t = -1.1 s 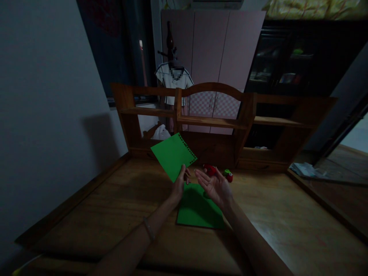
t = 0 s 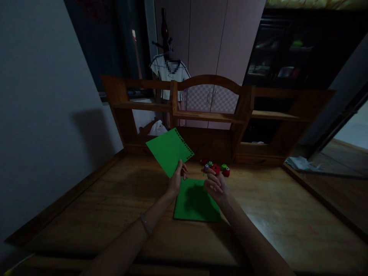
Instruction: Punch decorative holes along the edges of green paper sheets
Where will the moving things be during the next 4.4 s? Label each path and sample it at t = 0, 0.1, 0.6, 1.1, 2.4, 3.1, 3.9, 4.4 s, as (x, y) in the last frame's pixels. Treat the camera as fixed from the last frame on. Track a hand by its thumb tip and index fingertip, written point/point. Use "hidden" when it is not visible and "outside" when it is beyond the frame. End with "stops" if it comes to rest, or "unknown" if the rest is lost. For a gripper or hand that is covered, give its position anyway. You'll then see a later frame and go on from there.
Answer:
green paper sheet with punched edge: (170, 151) (170, 152) (168, 156) (175, 156) (175, 150) (173, 149) (180, 152) (179, 152)
red craft punch: (216, 169) (214, 170) (189, 183) hidden (211, 168) (201, 175) (206, 164) (200, 166)
right hand: (212, 169)/(216, 174) (212, 168)/(215, 175) (192, 179)/(191, 182) (183, 195)/(182, 197) (210, 164)/(210, 174) (202, 168)/(200, 179) (212, 163)/(209, 163) (202, 168)/(204, 163)

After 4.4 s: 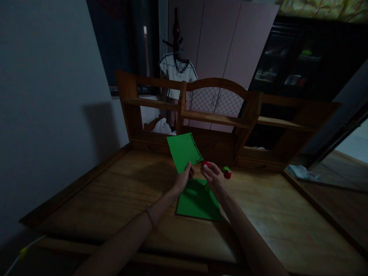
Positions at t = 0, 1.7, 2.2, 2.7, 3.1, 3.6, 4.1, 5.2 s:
green paper sheet with punched edge: (184, 151) (189, 153) (190, 153) (188, 154) (188, 154) (190, 154) (194, 155) (194, 155)
left hand: (190, 163)/(194, 172) (196, 162)/(201, 172) (199, 162)/(204, 168) (197, 165)/(200, 175) (198, 164)/(201, 169) (199, 166)/(202, 175) stops
right hand: (207, 168)/(208, 163) (202, 170)/(203, 166) (202, 171)/(202, 168) (200, 172)/(201, 168) (201, 170)/(201, 169) (201, 171)/(202, 169) (201, 171)/(202, 173) (202, 170)/(201, 172)

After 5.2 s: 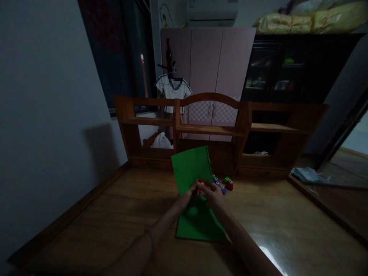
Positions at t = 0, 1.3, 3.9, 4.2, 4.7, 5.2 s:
left hand: (197, 180)/(202, 192) (196, 181)/(202, 186) (196, 181)/(199, 181) stops

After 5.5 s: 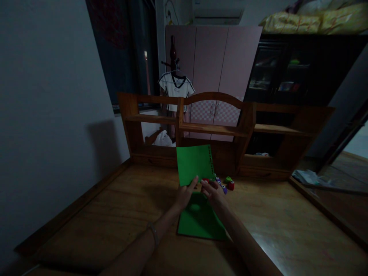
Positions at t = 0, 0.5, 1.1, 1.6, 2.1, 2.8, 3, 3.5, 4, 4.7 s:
green paper sheet with punched edge: (195, 164) (191, 165) (191, 165) (190, 165) (190, 165) (190, 165) (191, 165) (190, 167) (188, 166) (190, 178)
right hand: (204, 183)/(206, 181) (201, 185)/(202, 180) (201, 185)/(202, 181) (201, 185)/(201, 181) (200, 186)/(202, 181) (202, 184)/(203, 181) (202, 184)/(203, 182) (203, 183)/(204, 181) (203, 184)/(203, 182) (199, 188)/(198, 182)

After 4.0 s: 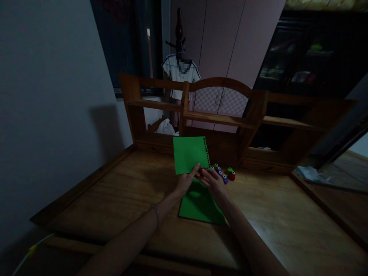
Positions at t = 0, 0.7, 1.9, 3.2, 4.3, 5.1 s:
green paper sheet with punched edge: (191, 155) (192, 166) stops
left hand: (198, 167)/(198, 166) (199, 170)/(200, 174) (199, 168)/(199, 175) (200, 167)/(200, 172) (201, 167)/(200, 174) (198, 167)/(199, 170)

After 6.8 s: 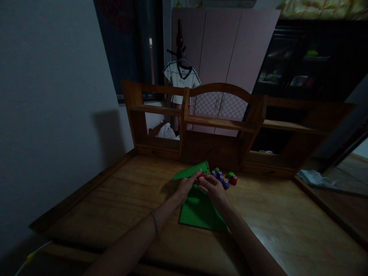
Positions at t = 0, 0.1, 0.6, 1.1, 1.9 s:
red craft punch: (202, 178) (202, 179) (202, 177) (204, 176) (209, 172)
right hand: (203, 180)/(204, 178) (203, 180)/(204, 178) (203, 180)/(203, 176) (207, 178)/(207, 174) (212, 174)/(212, 169)

